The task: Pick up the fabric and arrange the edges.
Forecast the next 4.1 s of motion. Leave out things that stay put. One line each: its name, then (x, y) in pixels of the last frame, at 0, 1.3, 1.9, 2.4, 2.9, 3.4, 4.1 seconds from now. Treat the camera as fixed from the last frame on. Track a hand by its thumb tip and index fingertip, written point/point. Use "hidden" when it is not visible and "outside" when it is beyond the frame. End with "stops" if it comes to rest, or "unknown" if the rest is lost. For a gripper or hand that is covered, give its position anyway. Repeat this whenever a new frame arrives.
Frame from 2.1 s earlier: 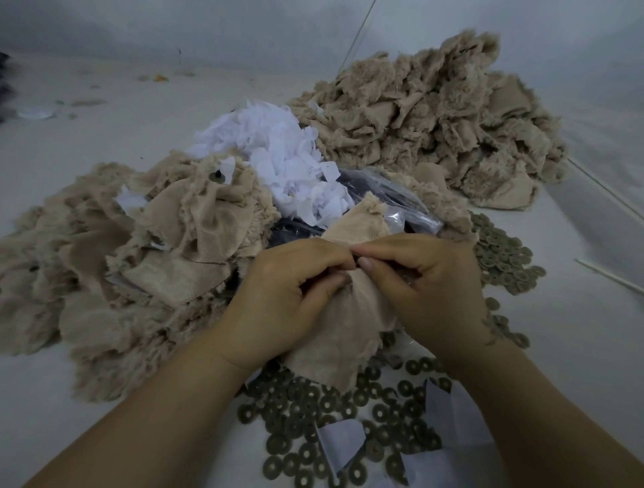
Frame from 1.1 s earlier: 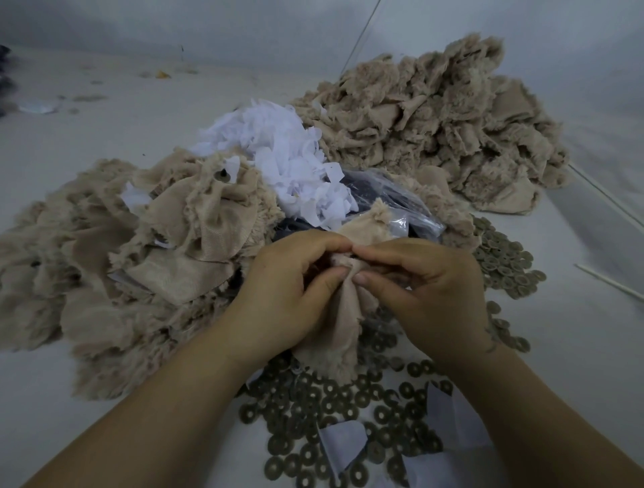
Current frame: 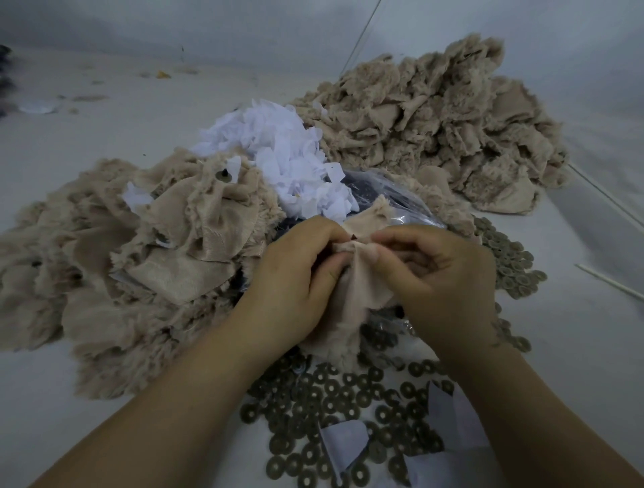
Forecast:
beige plush fabric piece: (352, 287) (366, 288) (361, 290) (351, 269) (350, 274) (354, 276) (364, 270)
left hand: (342, 247)/(346, 246) (336, 249)/(335, 281) (329, 246)/(320, 283) (328, 239)/(327, 265) (326, 240)/(328, 266) (329, 243)/(327, 267) (348, 261)/(342, 278)
right hand: (363, 243)/(370, 239) (361, 254)/(333, 252) (359, 255)/(330, 248) (425, 252)/(415, 275) (398, 311)/(386, 303) (394, 278)/(395, 274) (360, 276)/(361, 256)

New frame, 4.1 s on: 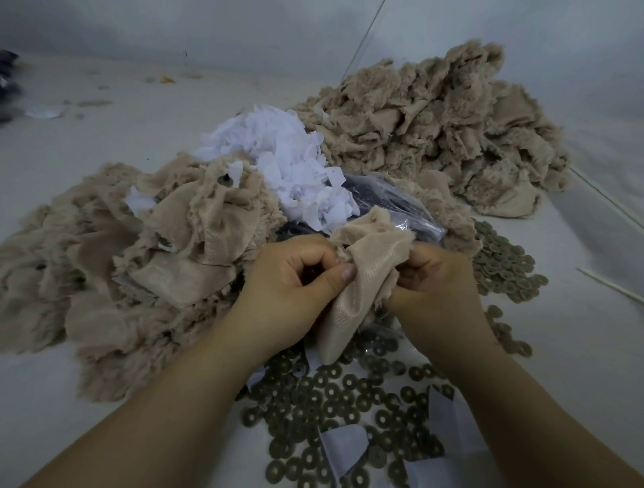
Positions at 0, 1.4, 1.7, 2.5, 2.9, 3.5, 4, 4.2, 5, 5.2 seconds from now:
beige plush fabric piece: (364, 274) (367, 284) (368, 284) (367, 281) (367, 284) stops
left hand: (348, 265)/(342, 282) (356, 268)/(344, 285) (355, 267)/(346, 283) (354, 259)/(350, 277) (355, 269)/(344, 279) (361, 276)/(360, 271) (352, 274)/(356, 267) (349, 270)/(352, 265) (352, 269)/(357, 267) (354, 270)/(359, 266)
right hand: (360, 280)/(361, 260) (362, 266)/(368, 281) (366, 263)/(372, 277) (361, 268)/(362, 255) (363, 268)/(362, 262) (364, 267)/(362, 270) (365, 265)/(385, 232) (362, 270)/(377, 236) (363, 265)/(364, 257) (365, 263)/(359, 255)

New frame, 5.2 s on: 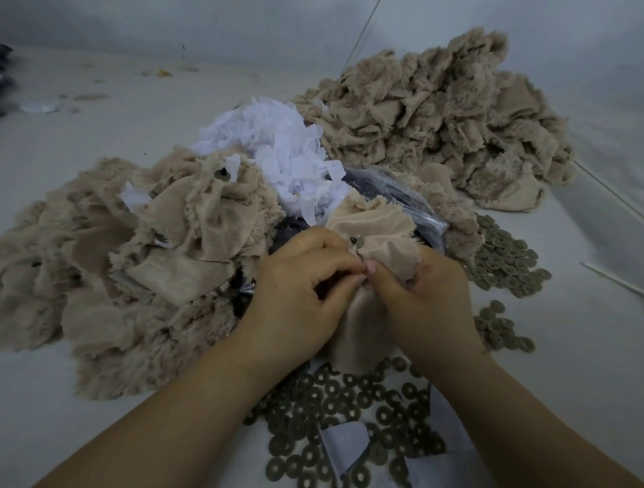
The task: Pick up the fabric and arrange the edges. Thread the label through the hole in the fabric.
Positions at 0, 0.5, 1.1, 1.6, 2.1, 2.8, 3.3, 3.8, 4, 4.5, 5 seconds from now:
beige plush fabric piece: (369, 282) (367, 280) (366, 280) (362, 280) (365, 281) (369, 283) (362, 272) (365, 265) (367, 261) (370, 261) (374, 261)
left hand: (355, 265)/(360, 261) (363, 268)/(363, 265) (356, 267)/(356, 259) (344, 261)/(349, 266) (345, 266)/(348, 273) (354, 271)/(359, 260) (341, 260)/(349, 263) (340, 258)/(348, 264) (341, 259)/(344, 273) (351, 267)/(361, 264) (361, 275)/(366, 263)
right hand: (366, 258)/(360, 250) (372, 256)/(372, 253) (370, 253)/(362, 248) (353, 268)/(354, 254) (357, 266)/(369, 277) (359, 266)/(361, 245) (351, 267)/(371, 233) (356, 269)/(366, 252) (354, 268)/(366, 251) (363, 266)/(370, 249) (365, 268)/(393, 221)

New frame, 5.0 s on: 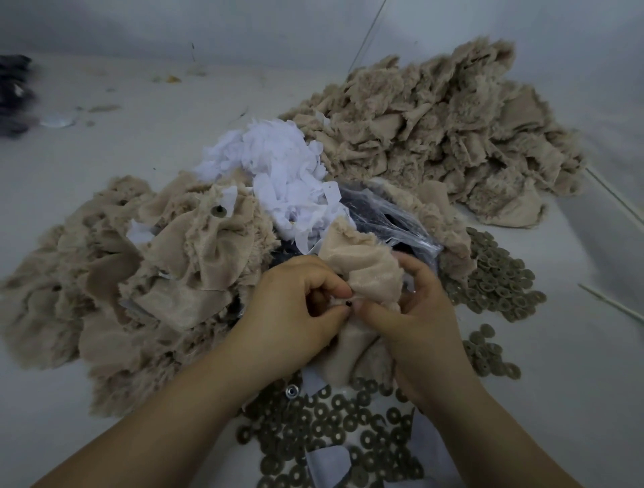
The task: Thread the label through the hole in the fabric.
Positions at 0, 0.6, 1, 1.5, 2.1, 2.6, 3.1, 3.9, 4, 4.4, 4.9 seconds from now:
beige plush fabric piece: (362, 294) (349, 302) (346, 304) (348, 309) (334, 311) (344, 314) (353, 324) (351, 316) (351, 317) (348, 317) (345, 321)
white fabric label: hidden hidden hidden (346, 202) (342, 212) (337, 254) (390, 284) (376, 290) (375, 289) (374, 292) (363, 289)
left hand: (349, 308)/(352, 298) (323, 210)/(322, 218) (346, 211)/(322, 202) (340, 207)/(331, 222) (331, 214)/(324, 227) (325, 238)/(303, 265) (349, 281)/(361, 266) (349, 301)/(341, 308) (349, 296)/(341, 304) (351, 299)/(339, 305) (343, 300)/(335, 304)
right hand: (354, 299)/(383, 251) (354, 299)/(358, 265) (351, 298)/(351, 269) (351, 297)/(355, 260) (322, 287)/(315, 257) (330, 276)/(347, 239) (352, 290)/(374, 246) (349, 304)/(374, 247) (349, 299)/(375, 247) (344, 303)/(368, 246) (350, 303)/(355, 258)

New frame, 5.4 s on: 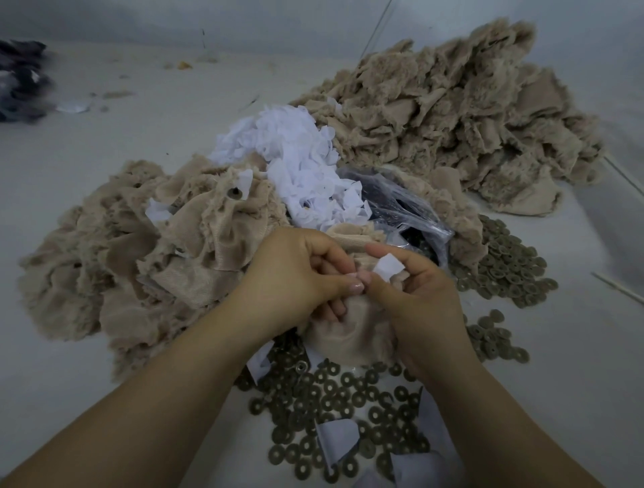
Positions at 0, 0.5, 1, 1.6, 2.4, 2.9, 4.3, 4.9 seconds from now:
beige plush fabric piece: (358, 304) (359, 302) (354, 300) (356, 299) (360, 300) (367, 287) (357, 308) (362, 307)
white fabric label: (385, 269) (380, 270) (374, 256) (378, 263) (373, 264) (358, 263) stops
left hand: (356, 283)/(349, 278) (353, 277)/(349, 272) (349, 262)/(350, 261) (327, 258)/(347, 261) (359, 254)/(370, 251) (390, 284)/(352, 304) (356, 290)/(347, 282) (347, 285)/(347, 273)
right hand: (358, 275)/(363, 251) (363, 271)/(372, 249) (357, 280)/(366, 249) (354, 284)/(363, 252) (358, 272)/(374, 241) (366, 284)/(373, 248) (353, 279)/(356, 256) (360, 274)/(365, 253)

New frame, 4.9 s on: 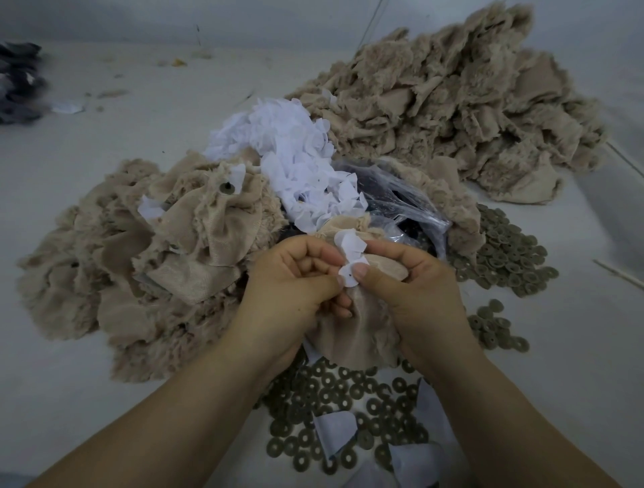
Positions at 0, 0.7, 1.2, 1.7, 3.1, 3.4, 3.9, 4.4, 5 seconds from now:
beige plush fabric piece: (358, 300) (359, 297) (359, 297) (360, 298) (360, 300) (361, 305) (344, 299) stops
white fabric label: (350, 257) (351, 252) (350, 254) (351, 254) (350, 254) (350, 266) (341, 278) (348, 282) (349, 282)
left hand: (343, 278)/(342, 265) (360, 270)/(346, 263) (342, 263)/(339, 257) (351, 272)/(340, 260) (339, 286)/(347, 275) (343, 301)/(352, 284) (322, 286)/(333, 287) (331, 292)/(339, 291) (330, 292)/(340, 292)
right hand: (356, 267)/(360, 245) (357, 268)/(363, 245) (355, 265)/(364, 241) (356, 265)/(366, 240) (351, 268)/(368, 237) (356, 282)/(380, 229) (408, 341)/(414, 336) (398, 366)/(393, 360) (396, 356)/(389, 347)

